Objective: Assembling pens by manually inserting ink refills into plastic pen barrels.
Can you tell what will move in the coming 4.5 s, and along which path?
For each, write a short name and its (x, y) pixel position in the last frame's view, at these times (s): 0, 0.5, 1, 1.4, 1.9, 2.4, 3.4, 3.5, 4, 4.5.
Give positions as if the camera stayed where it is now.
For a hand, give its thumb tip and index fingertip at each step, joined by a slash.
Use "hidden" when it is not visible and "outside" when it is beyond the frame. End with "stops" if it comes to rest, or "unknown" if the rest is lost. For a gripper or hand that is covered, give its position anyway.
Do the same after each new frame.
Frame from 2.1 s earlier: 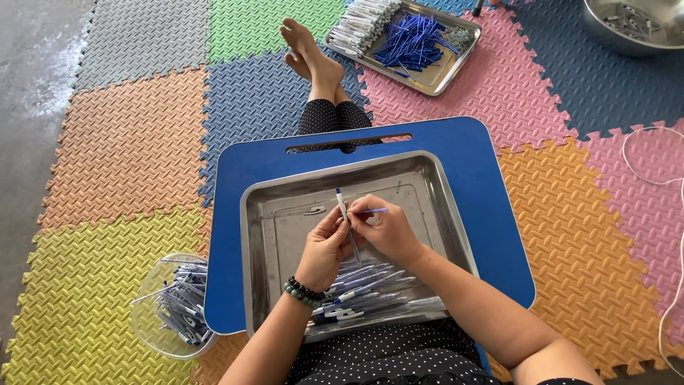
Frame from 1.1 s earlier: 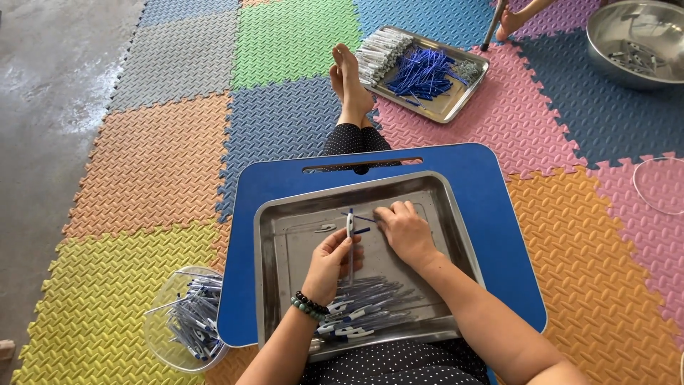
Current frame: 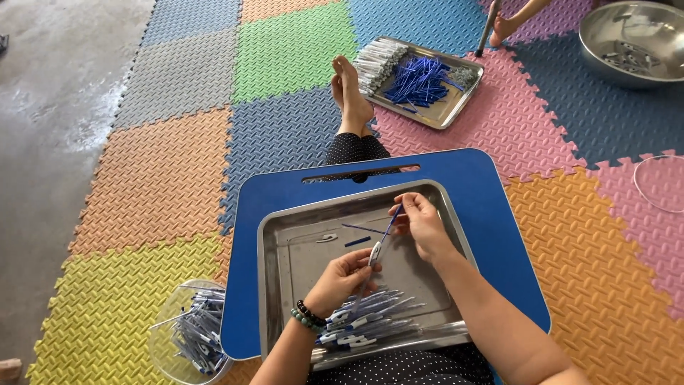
clear pen barrel with white clip: (371, 265) (367, 280) (360, 269) (364, 274) (363, 289) (356, 272) (312, 217) (316, 218) (305, 224) (302, 235)
thin blue ink refill: (386, 234) (383, 234) (365, 226) (372, 229) (378, 229) (372, 239) (430, 183) (424, 185) (410, 199) hidden
dark blue pen plunger: (397, 214) (402, 200) (350, 228) stops
left hand: (368, 271)/(375, 252) (367, 281)/(374, 246) (359, 268)/(359, 236) (365, 270)/(365, 236) (365, 266)/(373, 252) (355, 256)/(360, 259) (305, 231)/(304, 229) (304, 232)/(299, 231) (299, 232)/(294, 227) (349, 285)/(342, 283)
right hand: (406, 198)/(396, 201) (402, 198)/(396, 199) (375, 219)/(372, 226) (369, 234)/(364, 238) (379, 221)/(371, 229) (372, 232)/(366, 239) (431, 176)/(422, 186) (424, 179)/(417, 187) (407, 198)/(405, 203) (359, 243)/(350, 232)

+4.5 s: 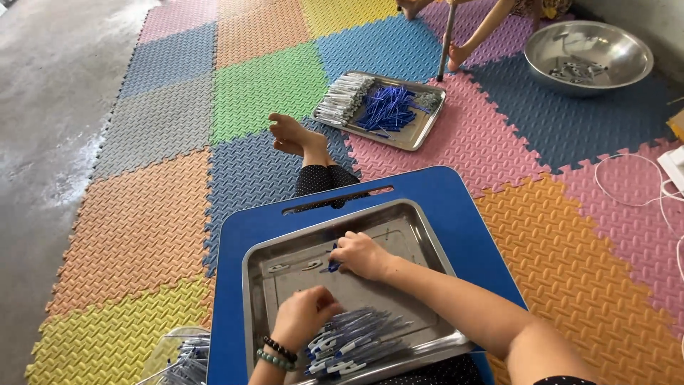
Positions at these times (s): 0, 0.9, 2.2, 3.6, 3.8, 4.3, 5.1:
clear pen barrel with white clip: hidden hidden (325, 285) (339, 297) (340, 297) (343, 296) (333, 267)
thin blue ink refill: hidden hidden (383, 217) (380, 252) (383, 255) (378, 255) (361, 226)
dark blue pen plunger: hidden hidden (307, 260) (329, 263) (329, 262) (332, 264) (318, 236)
left hand: (336, 310)/(329, 309) (327, 326)/(327, 315) (310, 268)/(319, 262) (330, 283)/(338, 273) (332, 284)/(341, 274) (333, 284)/(343, 276) (330, 263)/(328, 248)
right hand: (343, 267)/(333, 257) (361, 243)/(363, 237) (380, 233)/(377, 228) (370, 264)/(369, 268) (375, 269)/(372, 273) (369, 267)/(367, 273) (345, 237)/(347, 233)

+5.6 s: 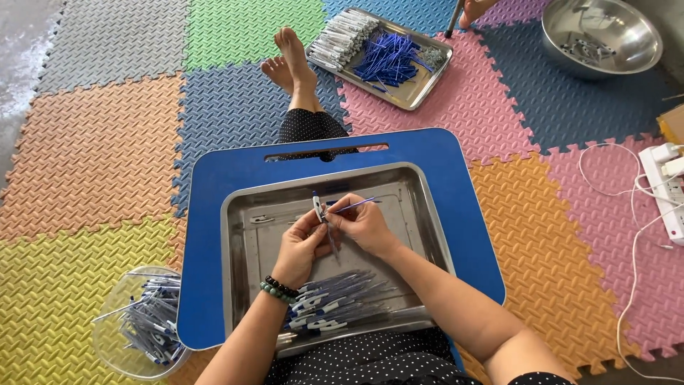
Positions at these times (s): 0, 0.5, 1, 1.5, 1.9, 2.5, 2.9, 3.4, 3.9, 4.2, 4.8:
clear pen barrel with white clip: (325, 225) (326, 225) (315, 226) (323, 229) (328, 236) (328, 255) (322, 251) (327, 250) (330, 251) (322, 243) (286, 210)
thin blue ink refill: (354, 205) (351, 212) (339, 203) (346, 205) (352, 206) (360, 208) stops
thin blue ink refill: hidden hidden hidden hidden hidden (345, 211) (338, 200) (339, 196) (347, 193) (383, 162) (399, 171)
dark blue pen plunger: (314, 194) (316, 196) (304, 193) (325, 197) (337, 205) (363, 191) (375, 180) (362, 190) (349, 201) (341, 207) (341, 207)
left hand: (322, 226)/(321, 208) (323, 227)/(318, 210) (312, 221)/(311, 209) (320, 229)/(325, 218) (328, 237)/(334, 227) (330, 252)/(330, 222) (321, 246)/(321, 220) (327, 245)/(325, 218) (332, 245)/(325, 210) (324, 240)/(329, 223) (280, 214)/(286, 207)
right hand: (322, 218)/(327, 211) (325, 222)/(329, 215) (337, 201)/(332, 187) (337, 198)/(336, 196) (335, 199)/(335, 205) (380, 165)/(372, 165) (387, 165)/(381, 166) (334, 201)/(331, 209) (339, 201)/(338, 202) (376, 173)/(375, 172) (389, 173)/(393, 174)

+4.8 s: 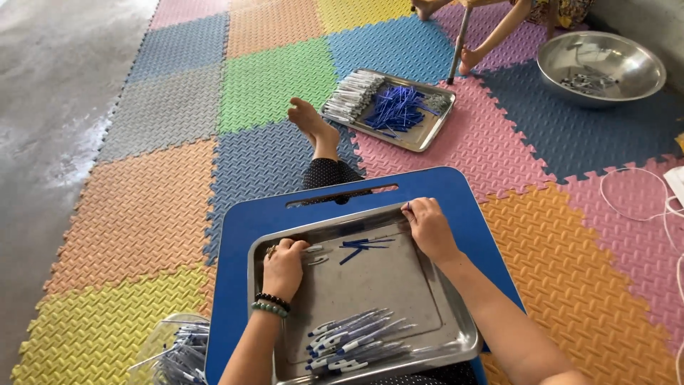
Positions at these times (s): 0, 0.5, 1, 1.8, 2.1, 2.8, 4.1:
thin blue ink refill: (408, 209) (410, 204) (408, 202) (406, 202) (404, 202) (405, 203) (374, 220)
dark blue pen plunger: hidden hidden hidden hidden hidden (324, 243) (339, 240)
left hand: (299, 254)/(305, 247) (307, 259)/(310, 251) (348, 340)/(341, 321) (355, 348)/(360, 325) (350, 343)/(349, 329) (325, 260)/(332, 257) (339, 263)/(340, 253)
right hand: (400, 211)/(403, 211) (404, 207)/(406, 208) (406, 208)/(408, 207) (403, 209)/(407, 207) (403, 210)/(406, 208) (401, 211)/(404, 209) (382, 220)/(385, 221)

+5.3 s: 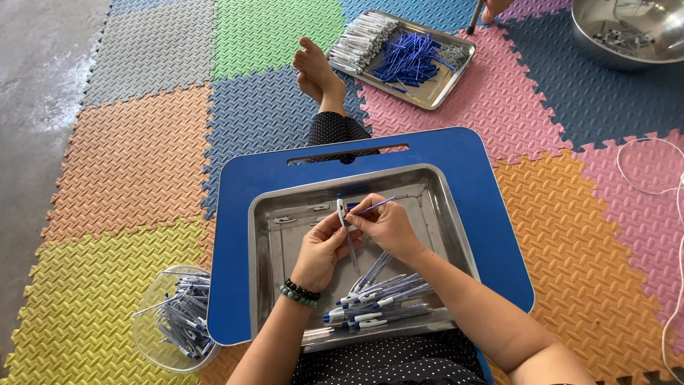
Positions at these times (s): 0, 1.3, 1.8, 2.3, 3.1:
thin blue ink refill: (373, 207) (370, 206) (372, 200) (364, 193) hidden
dark blue pen plunger: (339, 197) (336, 197) (333, 196) (340, 199) (366, 201)
left hand: (343, 228)/(343, 211) (342, 230)/(345, 216) (345, 222)/(343, 207) (341, 225)/(342, 208) (350, 247)/(359, 229)
right hand: (347, 220)/(351, 216) (348, 221)/(352, 219) (343, 209)/(344, 204) (340, 198)/(344, 196) (372, 179)/(367, 185)

